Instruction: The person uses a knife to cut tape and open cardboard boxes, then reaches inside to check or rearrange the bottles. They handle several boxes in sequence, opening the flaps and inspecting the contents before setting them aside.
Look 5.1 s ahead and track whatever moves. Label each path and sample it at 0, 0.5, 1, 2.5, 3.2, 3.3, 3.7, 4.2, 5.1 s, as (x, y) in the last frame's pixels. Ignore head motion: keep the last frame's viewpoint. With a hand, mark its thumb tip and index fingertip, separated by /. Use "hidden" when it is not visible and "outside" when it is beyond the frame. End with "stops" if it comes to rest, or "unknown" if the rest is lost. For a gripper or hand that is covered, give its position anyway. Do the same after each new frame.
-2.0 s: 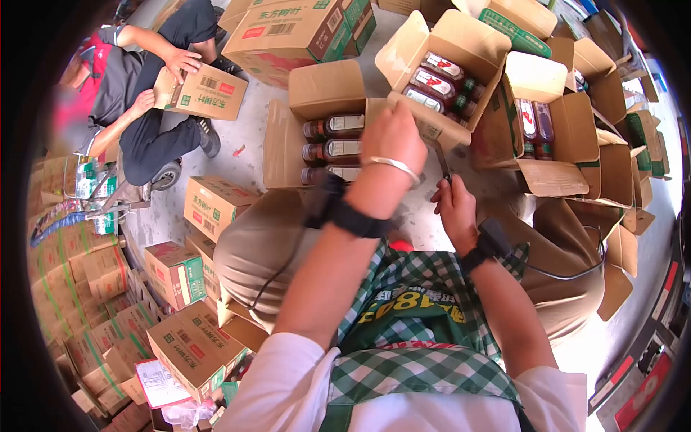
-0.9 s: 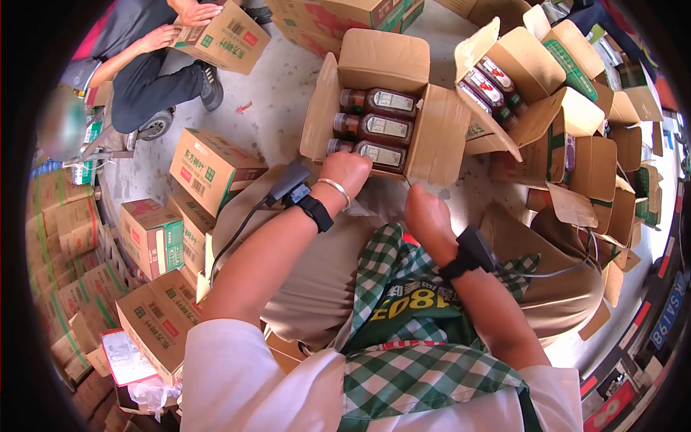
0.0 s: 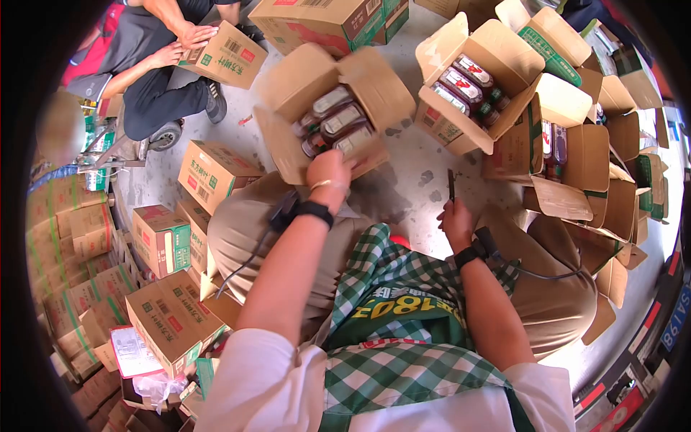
black-handled knife: (451, 190) (423, 154) (393, 148) (434, 185) (446, 148) (446, 144) (437, 174) (468, 141) (578, 233)
cardboard box of brown-capped bottles: (333, 119) (341, 121) (342, 123) (342, 122) (357, 138) (361, 140) (366, 157) (372, 151) (524, 238)
left hand: (354, 162)/(345, 161) (355, 165)/(351, 146) (345, 165)/(345, 164) (350, 173)/(344, 166) (392, 157)/(379, 142) (399, 182)/(390, 165) (385, 201)/(390, 190) (357, 177)/(323, 146) (486, 243)/(479, 243)
right hand: (448, 201)/(446, 209) (430, 173)/(435, 176) (408, 166)/(413, 166) (433, 188)/(438, 188) (454, 161)/(459, 166) (454, 156)/(459, 158) (445, 182)/(452, 181) (452, 147)/(453, 143) (580, 245)/(581, 233)

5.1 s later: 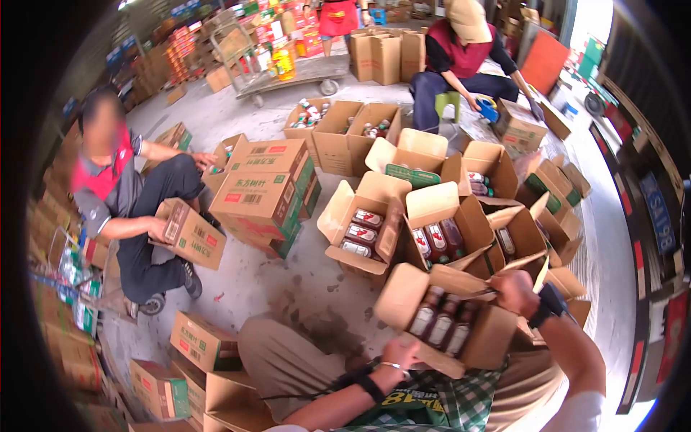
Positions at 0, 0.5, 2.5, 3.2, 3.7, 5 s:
black-handled knife: (488, 286) hidden (292, 199) (265, 200) (278, 210) hidden
large empty cardboard box: (235, 402) (235, 402) (235, 402) (179, 410) (84, 332) (131, 368)
left hand: (417, 340)/(415, 343) (333, 323)/(330, 310) outside (220, 426)/(219, 425) (109, 342)/(104, 341) outside/(167, 424)
right hand: (495, 294)/(491, 284) (578, 243)/(580, 249) (285, 206)/(283, 211) (261, 213)/(261, 217) (273, 218)/(273, 225) (147, 300)/(133, 278)

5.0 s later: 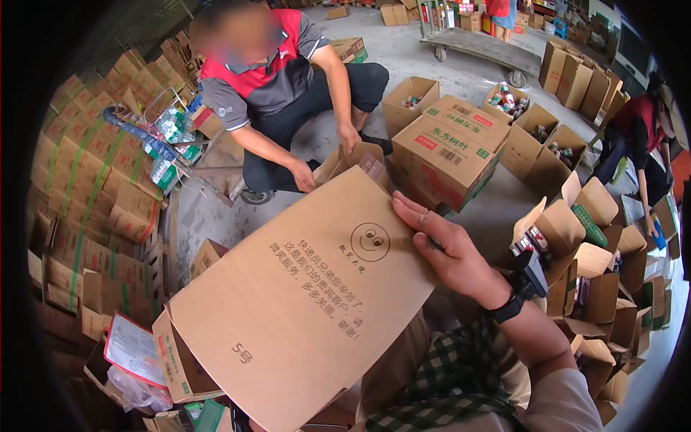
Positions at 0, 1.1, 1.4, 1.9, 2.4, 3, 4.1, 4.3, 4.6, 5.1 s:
black-handled knife: hidden (514, 228) (480, 239) (488, 253) (476, 316) (464, 300) (487, 314) (506, 295) (477, 301) (467, 306)
large empty cardboard box: (302, 297) (299, 165) (253, 233) (266, 249) stops
cardboard box of green- and brown-collared bottles: (356, 167) (356, 167) (356, 167) (383, 226) (420, 267) (426, 260) (416, 261) (429, 263) (429, 268) (431, 270)
left hand: (290, 379)/(283, 359) (307, 200)/(302, 193) (260, 241)/(255, 234) (418, 235)/(410, 234) (439, 313)/(444, 305) (426, 298)/(424, 295) (426, 296)/(417, 292) (479, 283)/(471, 268) (446, 303)/(441, 290) (443, 308)/(439, 305)
right hand: (413, 237)/(398, 200) (503, 236)/(488, 242) (471, 244)/(462, 252) (477, 264)/(473, 264) (477, 326)/(478, 322) (463, 303)/(469, 310) (482, 318)/(484, 323) (497, 304)/(495, 310) (480, 311)/(485, 306) (472, 323)/(473, 318)

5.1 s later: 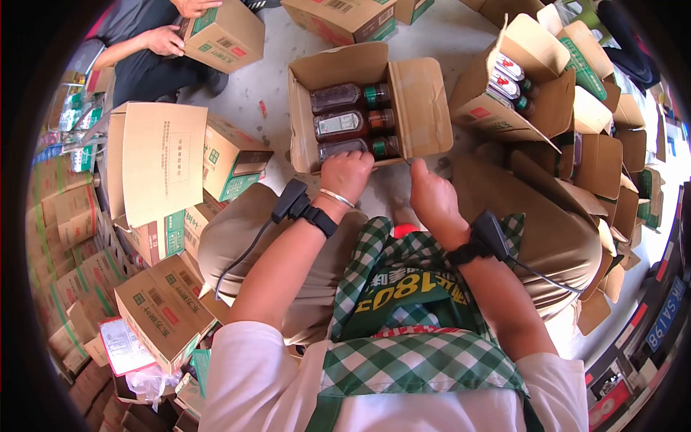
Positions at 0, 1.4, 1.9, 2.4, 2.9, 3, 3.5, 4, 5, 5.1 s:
black-handled knife: (408, 161) (490, 156) (415, 160) (415, 157) (420, 170) (417, 165) (448, 174) (442, 139) (429, 167) (432, 169)
cardboard box of green- and brown-collared bottles: (352, 117) (344, 104) (355, 111) (355, 110) (355, 112) (356, 110) (351, 107) (369, 111) (366, 117) (365, 118)
left hand: (372, 169)/(365, 165) (391, 139)/(383, 123) (350, 175)/(351, 156) (354, 154)/(351, 155) (356, 156)/(356, 156) (355, 157)/(355, 157) (351, 154)/(343, 151) (383, 128)/(374, 115) (368, 176)/(368, 171) (371, 183)/(371, 170)
right hand: (420, 186)/(421, 178) (471, 168)/(467, 174) (426, 177)/(432, 178) (424, 175)/(430, 176) (426, 184)/(428, 181) (423, 180)/(424, 178) (449, 185)/(448, 185) (452, 160)/(457, 165) (434, 178)/(436, 178) (441, 182)/(444, 184)

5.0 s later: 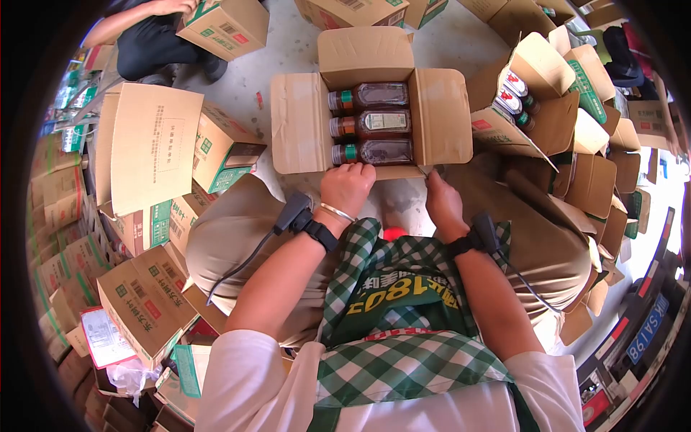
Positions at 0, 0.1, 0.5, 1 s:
black-handled knife: (425, 173) (428, 175) (478, 125) (451, 88)
left hand: (365, 178)/(366, 173) (368, 186)/(368, 172) (309, 116)/(274, 93) (282, 122)/(282, 121)
right hand: (430, 184)/(431, 185) (435, 189)/(438, 191) (477, 135)/(485, 130) (455, 108)/(461, 109)

